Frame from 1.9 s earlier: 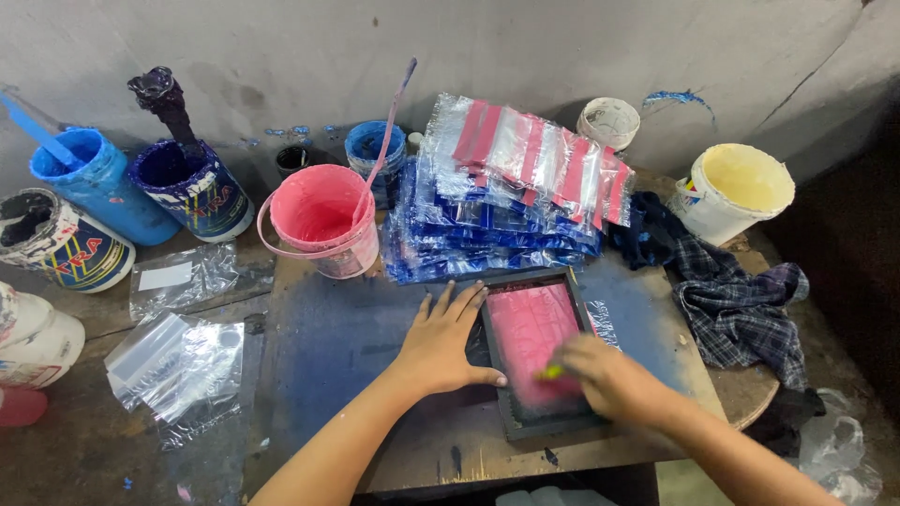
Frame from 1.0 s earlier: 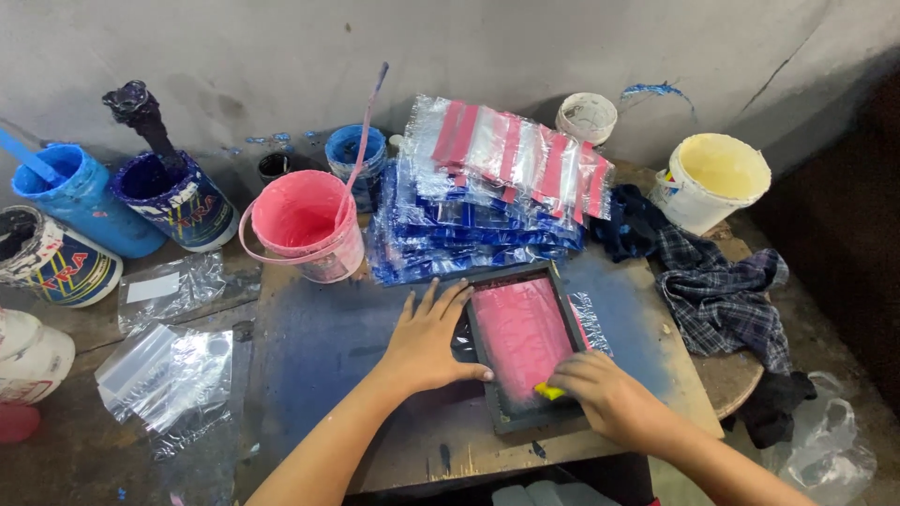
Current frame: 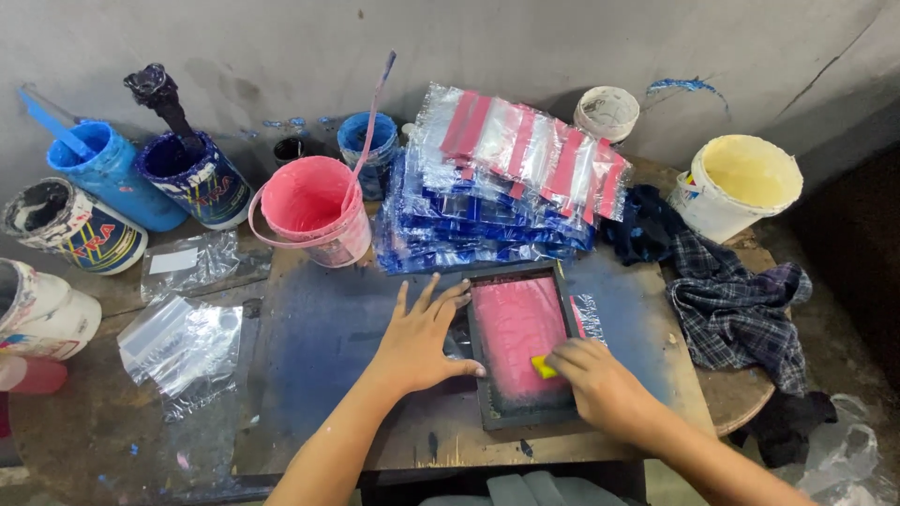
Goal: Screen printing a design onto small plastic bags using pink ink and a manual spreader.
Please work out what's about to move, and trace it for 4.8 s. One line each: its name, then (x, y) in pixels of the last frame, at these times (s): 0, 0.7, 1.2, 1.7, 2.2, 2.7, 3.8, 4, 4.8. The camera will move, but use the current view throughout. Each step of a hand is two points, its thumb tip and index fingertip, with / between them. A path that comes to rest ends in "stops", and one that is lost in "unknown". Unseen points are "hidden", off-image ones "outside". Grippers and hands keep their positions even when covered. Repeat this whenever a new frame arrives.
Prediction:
yellow squeegee: (543, 365) (512, 290) (535, 383) (510, 303) (516, 359) (524, 304) (534, 282) (536, 297) (515, 288)
right hand: (578, 376)/(548, 359) (537, 288)/(517, 283) (566, 387)/(537, 380) (530, 303)/(516, 299) (543, 363)/(515, 353) (548, 309)/(526, 298) (551, 282)/(541, 277) (552, 299)/(542, 295) (536, 287)/(518, 285)

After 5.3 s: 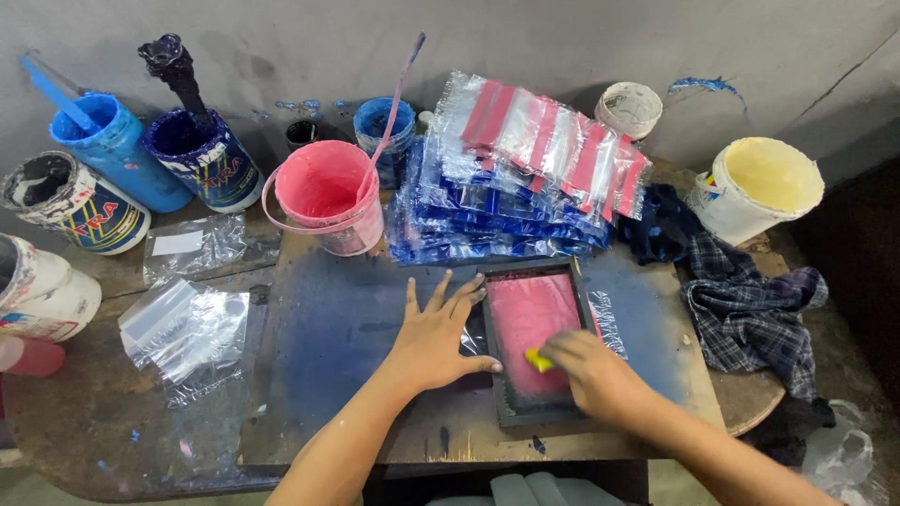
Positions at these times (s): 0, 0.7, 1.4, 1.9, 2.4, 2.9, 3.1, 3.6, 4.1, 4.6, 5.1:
yellow squeegee: (539, 360) (506, 280) (539, 371) (538, 301) (564, 384) (523, 270) (528, 266) (480, 257) stops
black screen printing frame with pink mesh: (541, 342) (546, 343) (541, 341) (544, 341) (543, 342) (546, 345) (548, 344) (546, 342) (545, 337) (538, 331) (481, 332)
left hand: (502, 369)/(482, 290) (507, 369)/(483, 295) (503, 370)/(482, 289) (504, 366)/(482, 288) (505, 369)/(483, 289) (499, 324)/(474, 305) (501, 329)/(470, 325) (501, 328)/(474, 343) (497, 323)/(474, 343) (485, 316)/(470, 333) (437, 307)/(421, 327)
right hand: (577, 367)/(540, 351) (529, 280)/(511, 272) (579, 369)/(538, 364) (564, 305)/(537, 294) (586, 386)/(560, 382) (530, 260)/(520, 260) (537, 253)/(529, 245) (608, 297)/(642, 306) (604, 302)/(629, 308) (604, 304)/(632, 309) (610, 286)/(626, 288)

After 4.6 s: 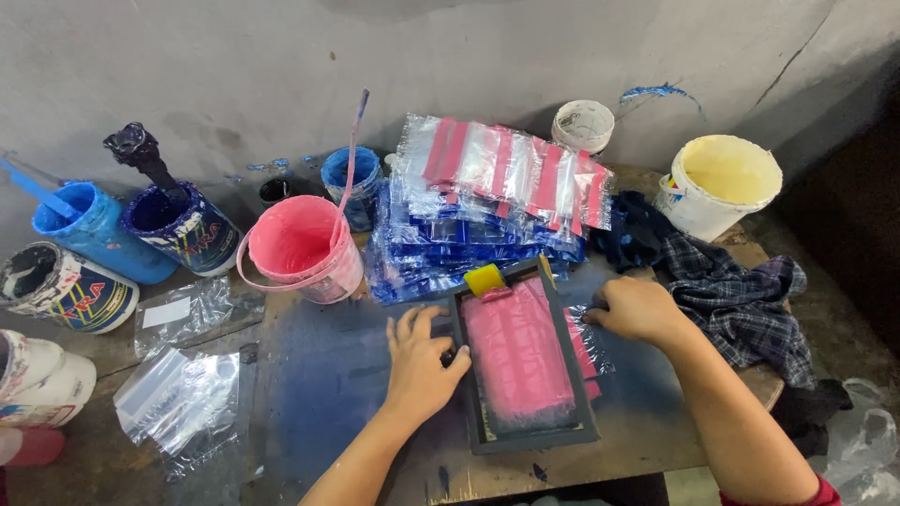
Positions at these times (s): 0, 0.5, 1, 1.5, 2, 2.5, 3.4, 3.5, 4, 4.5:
yellow squeegee: (485, 281) (485, 281) (485, 281) (485, 281) (485, 281) (485, 281) (485, 281) (485, 281) (485, 281) (445, 325)
black screen printing frame with pink mesh: (522, 357) (464, 366) (469, 369) (478, 366) stops
left hand: (466, 349)/(455, 367) (416, 347)/(404, 368) (420, 350)/(407, 373) (430, 351)/(418, 369) (422, 353)/(412, 374) (430, 354)/(420, 371) (437, 393)/(420, 332) stops
right hand: (587, 318)/(616, 320) (590, 300)/(606, 300) (542, 321)/(526, 315) (537, 323)/(524, 317) (537, 324)/(524, 318) (536, 320)/(528, 316) (535, 330)/(524, 328) (537, 328)/(527, 330) (498, 286)/(486, 282) (481, 325)/(475, 315)

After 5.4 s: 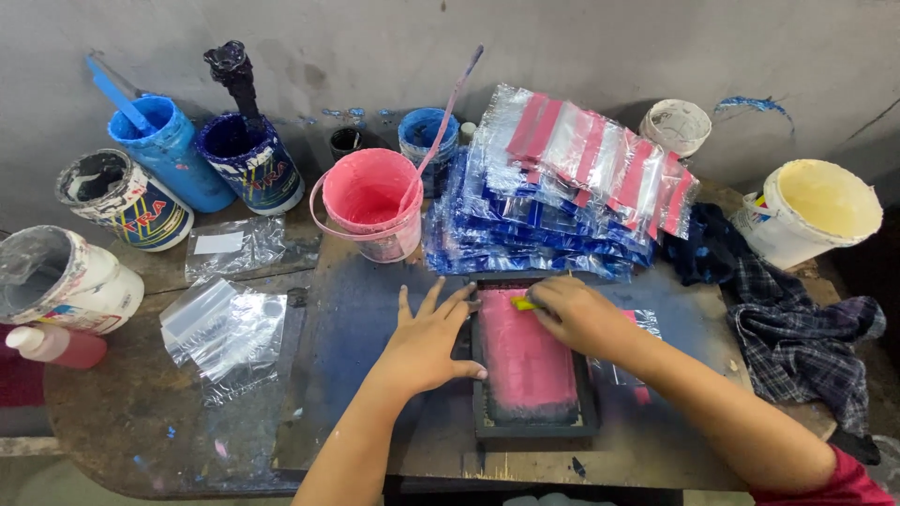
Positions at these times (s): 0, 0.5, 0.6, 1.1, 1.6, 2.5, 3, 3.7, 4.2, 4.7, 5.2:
yellow squeegee: (523, 302) (529, 386) (532, 398) (539, 302) (548, 391) (531, 340) (529, 354) (509, 293) (521, 405) (533, 300) (546, 397)
right hand: (535, 312)/(536, 312) (555, 399)/(525, 384) (550, 408)/(525, 397) (558, 307)/(542, 302) (569, 394)/(549, 386) (544, 350)/(530, 343) (558, 367)/(523, 346) (528, 298)/(512, 289) (550, 413)/(520, 404) (552, 303)/(535, 298) (572, 397)/(543, 390)

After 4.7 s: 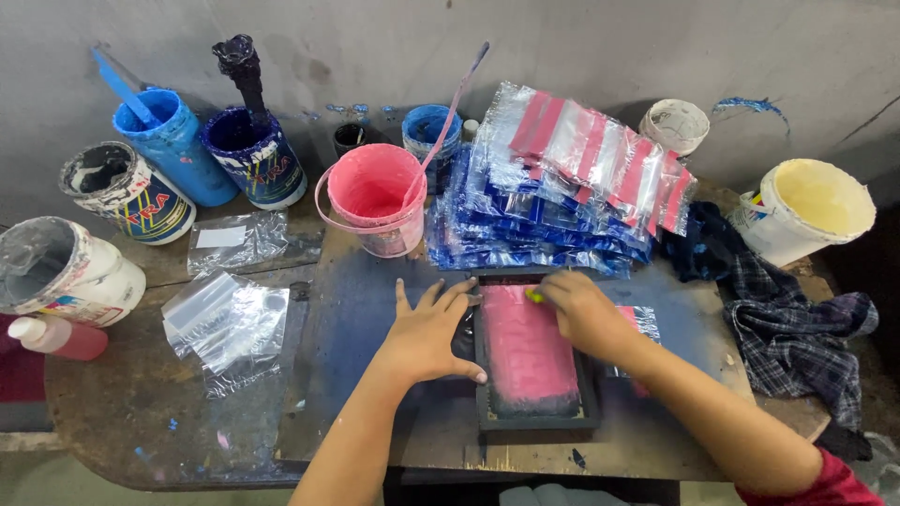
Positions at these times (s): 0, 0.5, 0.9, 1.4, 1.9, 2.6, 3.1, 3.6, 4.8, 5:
yellow squeegee: (534, 295) (547, 389) (519, 284) (530, 381) (504, 285) (526, 403) (519, 291) (536, 395) (541, 382) (542, 294)
left hand: (489, 380)/(468, 311) (485, 383)/(474, 298) (485, 381)/(473, 301) (489, 381)/(470, 312) (488, 373)/(469, 299) (482, 373)/(472, 287) (484, 372)/(470, 287) (480, 374)/(472, 287) (482, 375)/(474, 279) (481, 376)/(470, 278)
right hand: (553, 298)/(536, 294) (573, 391)/(544, 384) (539, 288)/(522, 278) (555, 390)/(532, 378) (519, 290)/(508, 284) (551, 400)/(521, 397) (544, 295)/(520, 286) (567, 403)/(535, 389) (572, 383)/(540, 380) (562, 296)/(541, 294)

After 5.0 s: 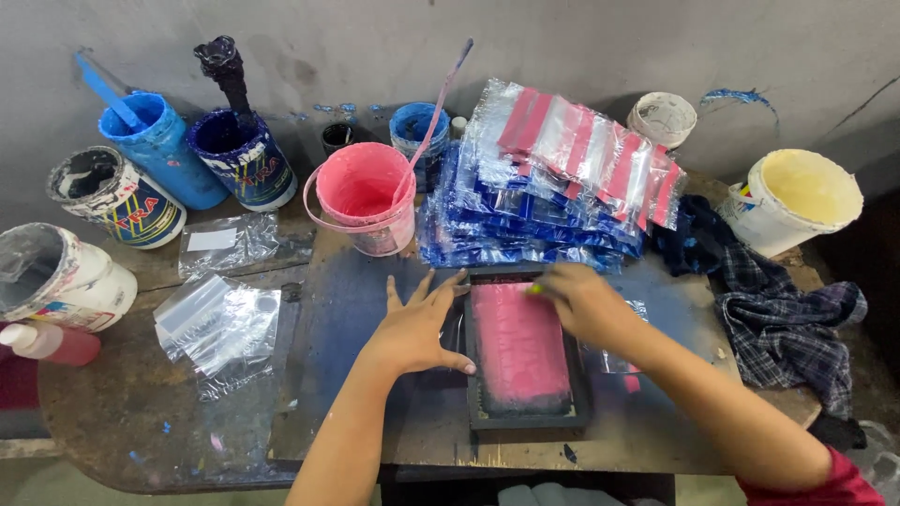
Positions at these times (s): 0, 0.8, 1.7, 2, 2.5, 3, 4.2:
yellow squeegee: (534, 290) (544, 396) (522, 358) (524, 293) (534, 379) (513, 312) (516, 390)
left hand: (473, 373)/(461, 275) (475, 372)/(466, 281) (477, 372)/(465, 295) (477, 371)/(463, 295) (476, 373)/(466, 284) (480, 370)/(464, 294) (479, 374)/(464, 285)
right hand: (554, 292)/(533, 290) (564, 400)/(542, 395) (530, 370)/(525, 356) (540, 301)/(526, 294) (569, 377)/(533, 373) (538, 328)/(515, 312) (550, 399)/(511, 388)

